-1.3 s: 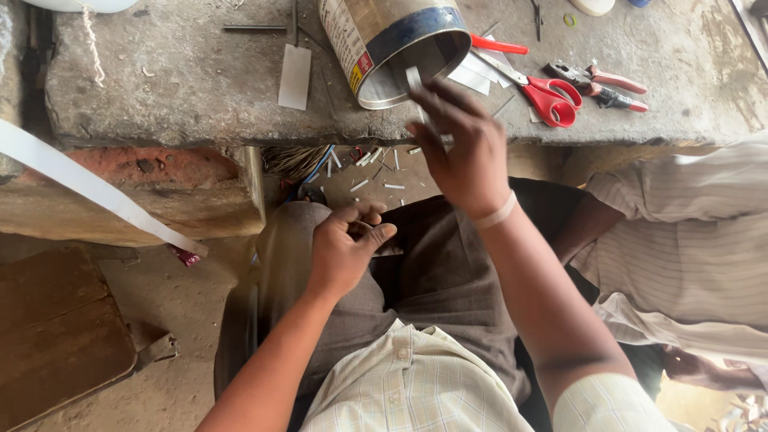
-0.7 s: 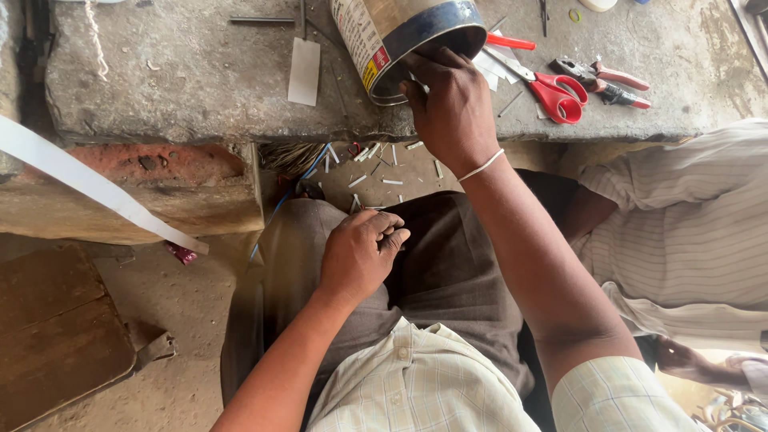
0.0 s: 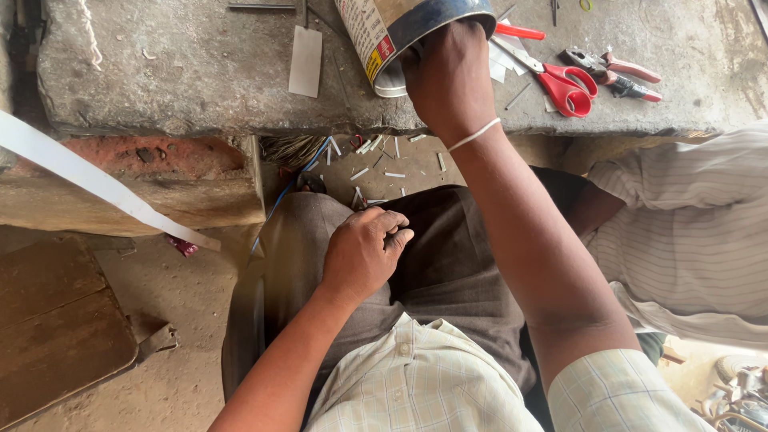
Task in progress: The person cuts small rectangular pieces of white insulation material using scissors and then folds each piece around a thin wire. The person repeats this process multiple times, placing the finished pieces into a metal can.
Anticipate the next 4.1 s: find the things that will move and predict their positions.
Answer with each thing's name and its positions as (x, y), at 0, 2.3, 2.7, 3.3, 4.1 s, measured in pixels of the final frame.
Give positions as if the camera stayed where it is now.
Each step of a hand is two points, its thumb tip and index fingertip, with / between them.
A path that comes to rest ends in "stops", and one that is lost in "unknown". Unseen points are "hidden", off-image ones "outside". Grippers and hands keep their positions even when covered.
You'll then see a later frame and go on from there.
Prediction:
metal can with blue band: (410, 30) hidden (388, 58) (414, 26) (414, 26)
left hand: (410, 234)/(404, 223) (409, 243)/(401, 231) (408, 241)/(401, 230) (405, 244)/(400, 232) (397, 245)/(392, 234)

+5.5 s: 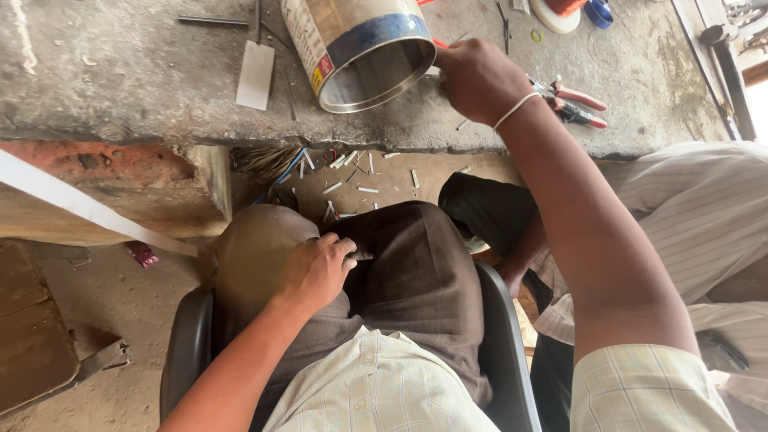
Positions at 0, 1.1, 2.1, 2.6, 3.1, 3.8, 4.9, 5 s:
long white insulation rectangle: (254, 76) (253, 57) (362, 238) stops
small white insulation rectangle: hidden (400, 243) (377, 247) (375, 241) (370, 236) stops
left hand: (353, 261)/(349, 249) (247, 84)/outside (363, 238)/(356, 229) (362, 242)/(355, 236) (348, 231)/(350, 211) (347, 228)/(348, 216) stops
right hand: (438, 76)/(424, 56) (410, 239)/(412, 215) (378, 244)/(386, 216) (377, 233)/(380, 209) (363, 257)/(362, 232) (366, 254)/(361, 242) stops

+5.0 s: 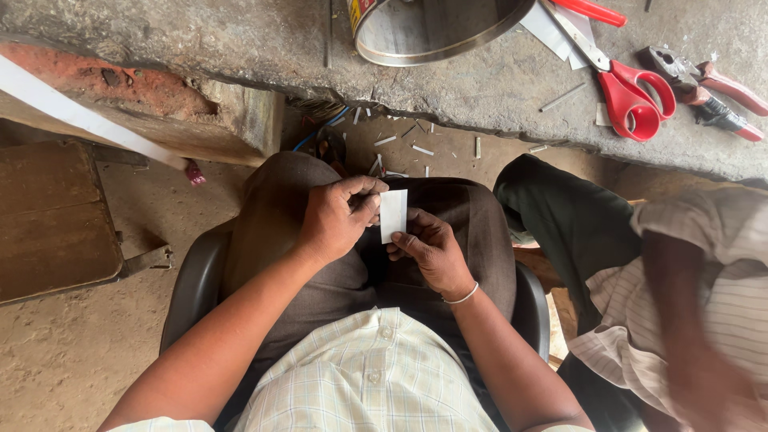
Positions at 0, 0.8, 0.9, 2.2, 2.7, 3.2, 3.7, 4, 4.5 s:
red-handled scissors: (613, 76) (613, 76) (613, 76) (634, 74) (422, 274) (410, 268) (409, 269) (411, 267) (416, 264)
long white insulation rectangle: (391, 216) (392, 214) (391, 213) (410, 205) (401, 183) (402, 187) (401, 189) (402, 188) (409, 195)
small white insulation rectangle: (403, 216) (401, 214) (400, 213) (417, 215) (403, 190) (404, 193) (402, 195) (401, 194) (408, 202)
left hand: (379, 199)/(383, 189) (382, 202)/(383, 188) (381, 201)/(383, 186) (400, 216)/(404, 211) (385, 195)/(382, 180) (388, 200)/(383, 176) (388, 202)/(382, 180) (388, 201)/(383, 183) (396, 207)/(387, 181)
right hand: (395, 235)/(390, 221) (394, 235)/(390, 220) (394, 234)/(391, 219) (660, 106)/(681, 76) (426, 314)/(416, 276) (403, 310)/(397, 277) (401, 312)/(395, 282) (402, 303)/(396, 284) (406, 299)/(399, 276)

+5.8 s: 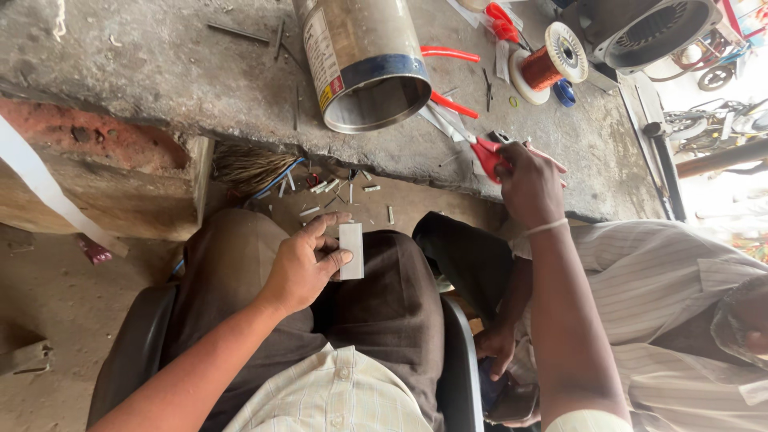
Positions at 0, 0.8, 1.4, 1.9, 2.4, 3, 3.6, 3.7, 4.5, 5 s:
long white insulation rectangle: (350, 251) (270, 132) (276, 87) stops
small white insulation rectangle: (356, 251) (368, 254) (340, 277) (335, 290) (339, 285) (339, 290) stops
left hand: (350, 256)/(348, 219) (279, 136)/(260, 102) (342, 262)/(340, 251) (337, 265)/(337, 263) (341, 264)/(340, 256) (344, 266)/(343, 261) (343, 267)/(338, 261) (343, 267)/(338, 261) (342, 270)/(344, 271) (341, 275)/(346, 274)
right hand: (497, 163)/(499, 148) (369, 259)/(372, 227) (344, 280)/(344, 260) (345, 273)/(345, 265) (347, 272)/(343, 261) (348, 273)/(344, 269) (351, 270)/(347, 267) stops

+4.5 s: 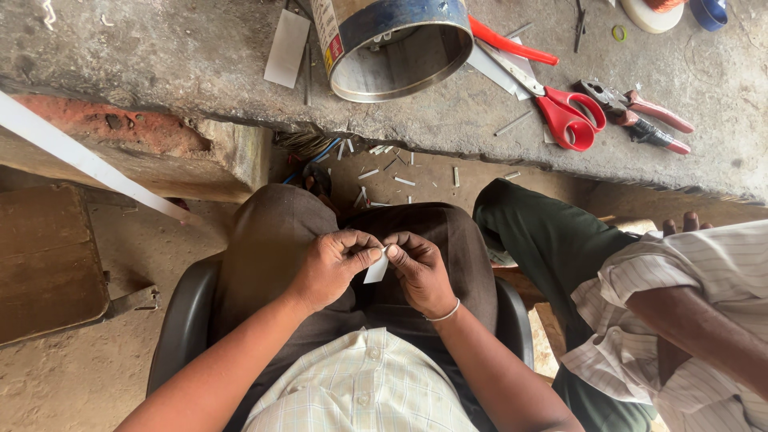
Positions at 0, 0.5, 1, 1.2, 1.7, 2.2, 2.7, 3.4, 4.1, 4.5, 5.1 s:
left hand: (378, 251)/(381, 251) (378, 256)/(383, 255) (378, 256)/(380, 256) (380, 257)/(382, 258) (377, 248)/(375, 247) (379, 253)/(380, 254) (372, 258)/(369, 252) (367, 236)/(365, 234) (378, 254)/(374, 252) (377, 256)/(373, 253) (369, 257)/(366, 252)
right hand: (390, 249)/(385, 247) (394, 248)/(387, 249) (394, 253)/(391, 254) (393, 255)/(390, 258) (390, 249)/(384, 253) (389, 248)/(385, 253) (379, 257)/(383, 254) (391, 253)/(391, 257) (385, 256)/(387, 253) (396, 246)/(392, 243) (376, 258)/(381, 256)

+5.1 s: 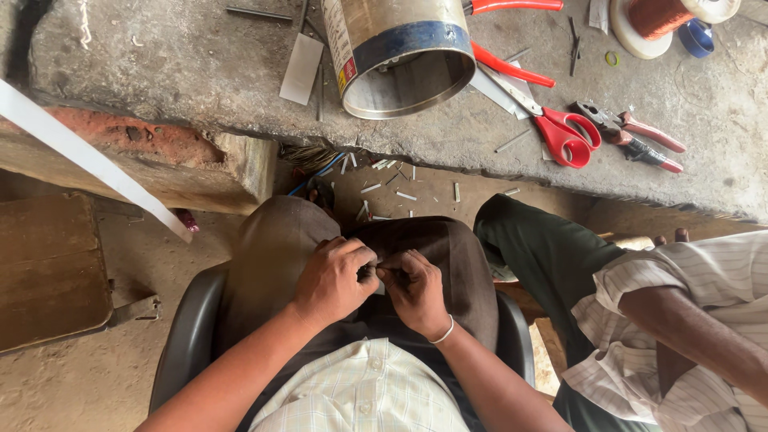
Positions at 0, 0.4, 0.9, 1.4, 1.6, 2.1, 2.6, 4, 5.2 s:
small white insulation rectangle: (379, 284) (378, 276) (377, 276) (374, 243) (393, 244) (370, 281) (376, 280) (375, 278) (382, 280)
left hand: (372, 269)/(370, 263) (378, 261)/(375, 255) (381, 271)/(378, 268) (360, 236)/(360, 237) (373, 253)/(373, 241) (376, 256)/(374, 249) (381, 258)/(377, 249) (379, 259)/(377, 258) (384, 266)/(387, 266)
right hand: (379, 270)/(384, 267) (389, 260)/(391, 259) (391, 268)/(392, 266) (391, 253)/(388, 252) (407, 241)/(406, 240) (385, 268)/(384, 256) (387, 266)/(383, 254) (388, 265)/(384, 261) (395, 261)/(389, 260)

